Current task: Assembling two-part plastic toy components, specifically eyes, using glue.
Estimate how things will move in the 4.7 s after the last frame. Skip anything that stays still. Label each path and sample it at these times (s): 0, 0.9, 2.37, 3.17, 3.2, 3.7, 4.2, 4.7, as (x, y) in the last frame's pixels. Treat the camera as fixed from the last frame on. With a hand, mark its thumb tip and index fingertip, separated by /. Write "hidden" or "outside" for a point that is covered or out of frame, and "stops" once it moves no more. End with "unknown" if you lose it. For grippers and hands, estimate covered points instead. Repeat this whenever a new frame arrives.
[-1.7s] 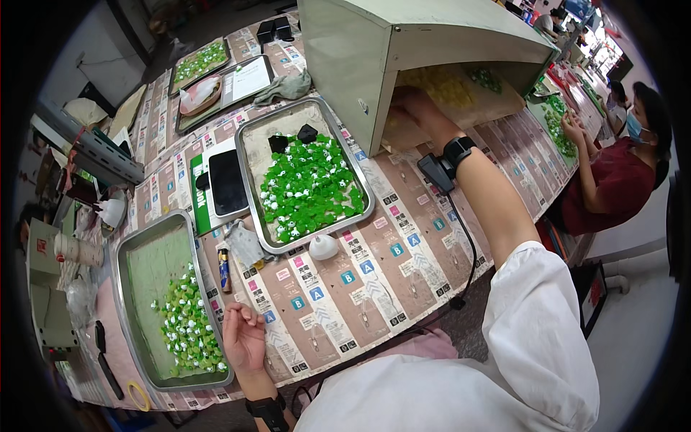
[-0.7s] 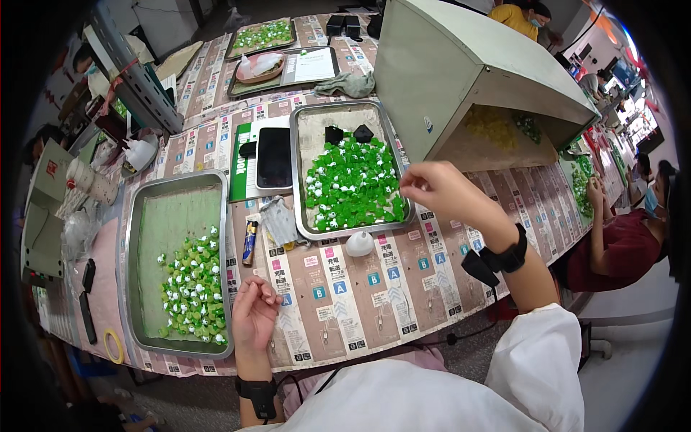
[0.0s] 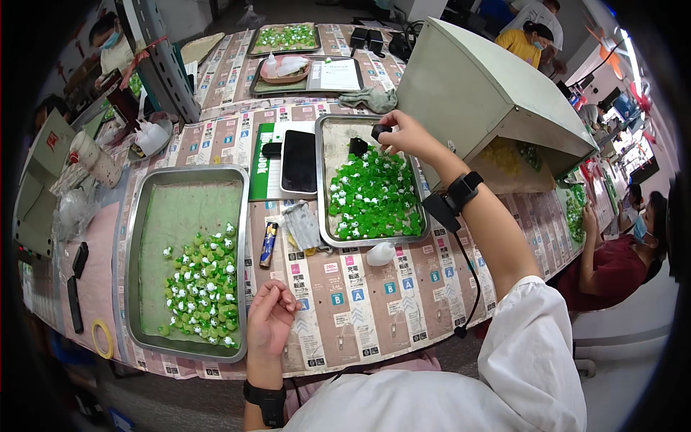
yellow plastic toy shell: hidden hidden hidden hidden hidden hidden (489, 184) (390, 317)
yellow plastic toy shell: hidden hidden hidden hidden hidden hidden (491, 185) (399, 310)
small black block: (381, 132) (344, 125) (336, 120) stops
small black block: (358, 147) hidden (331, 133) stops
left hand: (275, 288)/(281, 287) (276, 290)/(283, 287) (275, 289)/(282, 288) (271, 288)/(277, 286) (271, 287)/(278, 285) (264, 286)/(274, 283) (272, 290)/(279, 287) (375, 326)/(372, 305)
right hand: (382, 138)/(384, 126) (351, 130)/(348, 126) (341, 129)/(345, 126) (488, 188)/(487, 181) (489, 180)/(487, 170) (439, 158)/(439, 142) (498, 184)/(493, 176) (398, 320)/(392, 305)

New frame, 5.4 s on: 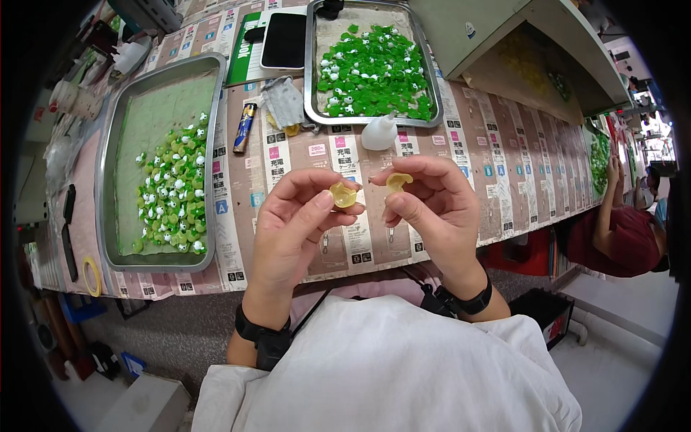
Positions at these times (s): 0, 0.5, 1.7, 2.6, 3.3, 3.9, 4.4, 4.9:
white squeeze glue bottle: (379, 133) (379, 133) (379, 133) (385, 140) (453, 192) (432, 203) stops
yellow plastic toy shell: (343, 195) (321, 194) (312, 191) (308, 184) (344, 208) (348, 216) stops
yellow plastic toy shell: (398, 183) (403, 188) (371, 186) stops
left hand: (324, 195)/(335, 174) (312, 196)/(314, 170) (312, 202)/(311, 174) (311, 196)/(308, 167) (349, 225)/(348, 189) (351, 232)/(359, 198) (352, 232)/(356, 198) (353, 236)/(353, 194)
right hand: (395, 200)/(392, 165) (394, 205)/(395, 172) (423, 98)/(422, 91) (385, 154)/(393, 126) (462, 206)/(457, 154) (424, 218)/(432, 172) (419, 214)/(428, 172) (419, 216)/(430, 171)

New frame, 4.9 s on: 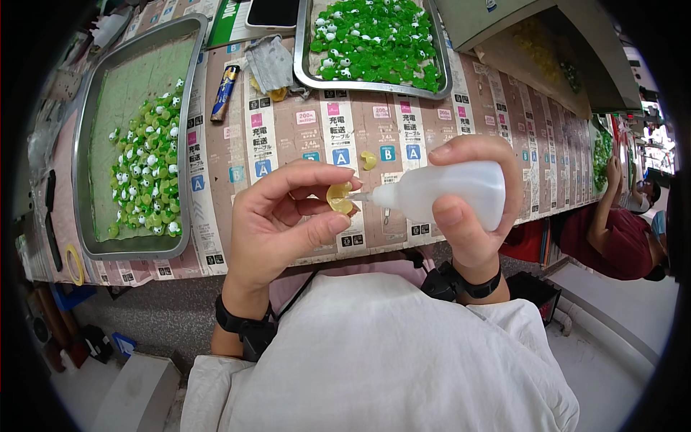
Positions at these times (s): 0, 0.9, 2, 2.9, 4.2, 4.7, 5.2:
white squeeze glue bottle: (446, 193) (449, 212) (500, 185) (415, 122) (432, 188) (432, 191) (479, 164)
yellow plastic toy shell: (340, 198) (340, 202) (324, 187) (295, 181) (320, 196) (318, 194) (312, 184)
left hand: (345, 223)/(346, 172) (343, 226)/(343, 179) (334, 209)/(326, 165) (308, 202)/(295, 158) (328, 218)/(322, 172) (327, 217)/(319, 172) (317, 203)/(309, 159)
right hand: (429, 207)/(447, 153) (425, 229)/(454, 170) (523, 193)/(530, 143) (412, 134)/(411, 97) (421, 201)/(441, 141) (419, 206)/(440, 144) (505, 173)/(492, 116)

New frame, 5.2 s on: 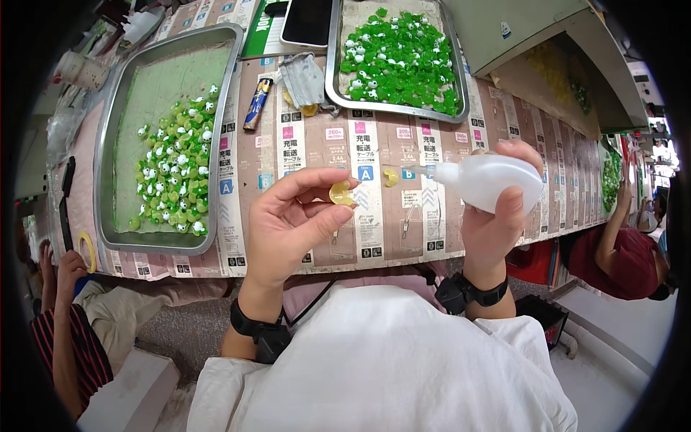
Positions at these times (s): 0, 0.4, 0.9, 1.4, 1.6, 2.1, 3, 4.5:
white squeeze glue bottle: (492, 181) (399, 127) (386, 130) stops
yellow plastic toy shell: (342, 194) (282, 141) (286, 126) (295, 141) (303, 139) (283, 118) (318, 119) (366, 175)
green and white plastic toy piece with eyes: hidden hidden hidden hidden hidden hidden (450, 93) (377, 175)
left hand: (346, 212)/(340, 172) (294, 158)/(283, 123) (298, 145)/(287, 108) (307, 160)/(295, 122) (311, 158)/(300, 124) (291, 135)/(281, 104) (324, 141)/(315, 103) (373, 198)/(377, 150)
right hand: (514, 190)/(505, 139) (402, 139)/(411, 105) (412, 172)/(412, 147) (420, 175)/(413, 159) (438, 103)/(435, 86) (404, 82)/(402, 74) (466, 107)/(456, 85) (392, 183)/(410, 185)

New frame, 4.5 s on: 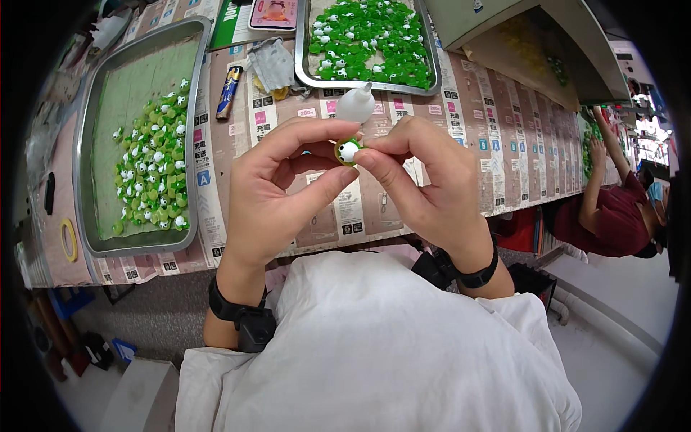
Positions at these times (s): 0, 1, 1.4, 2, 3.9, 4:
green and white plastic toy piece with eyes: (350, 151) (342, 160) (353, 184) (364, 185) (369, 178) (369, 177)
left hand: (347, 174)/(348, 126) (329, 166)/(331, 141) (336, 181)/(332, 157) (344, 182)/(358, 140) (355, 178)/(331, 149) (356, 177)/(331, 149)
right hand: (365, 157)/(383, 158) (359, 179)/(371, 154) (358, 208)/(364, 166) (362, 215)/(367, 161) (361, 208)/(383, 166) (361, 207)/(383, 166)

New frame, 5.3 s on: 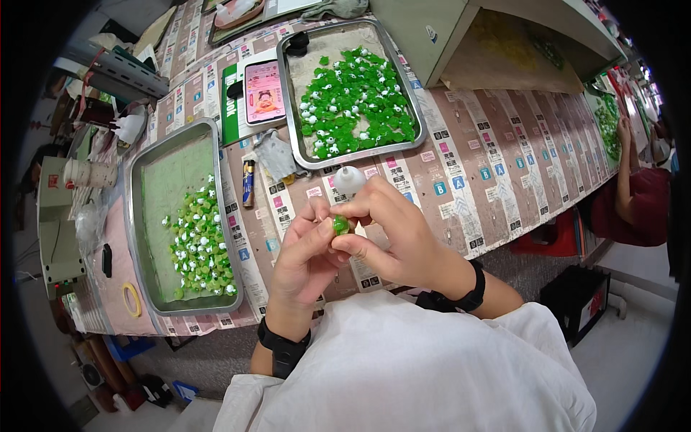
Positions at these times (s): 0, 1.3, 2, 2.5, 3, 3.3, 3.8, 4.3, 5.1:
white squeeze glue bottle: (349, 180) (349, 180) (349, 180) (349, 180) (349, 180) (349, 180) (349, 180) (345, 180) (548, 116)
yellow plastic toy shell: (370, 215) (370, 215) (370, 215) (370, 215) (370, 215) (370, 215) (370, 215) (340, 217) (292, 220)
right hand: (342, 249)/(350, 217) (442, 227)/(440, 217) (438, 222)/(436, 213) (447, 200)/(440, 194) (403, 200)/(400, 192) (390, 200)/(389, 190) (390, 195)/(382, 171) (361, 183)/(345, 163) (543, 118)/(533, 100)

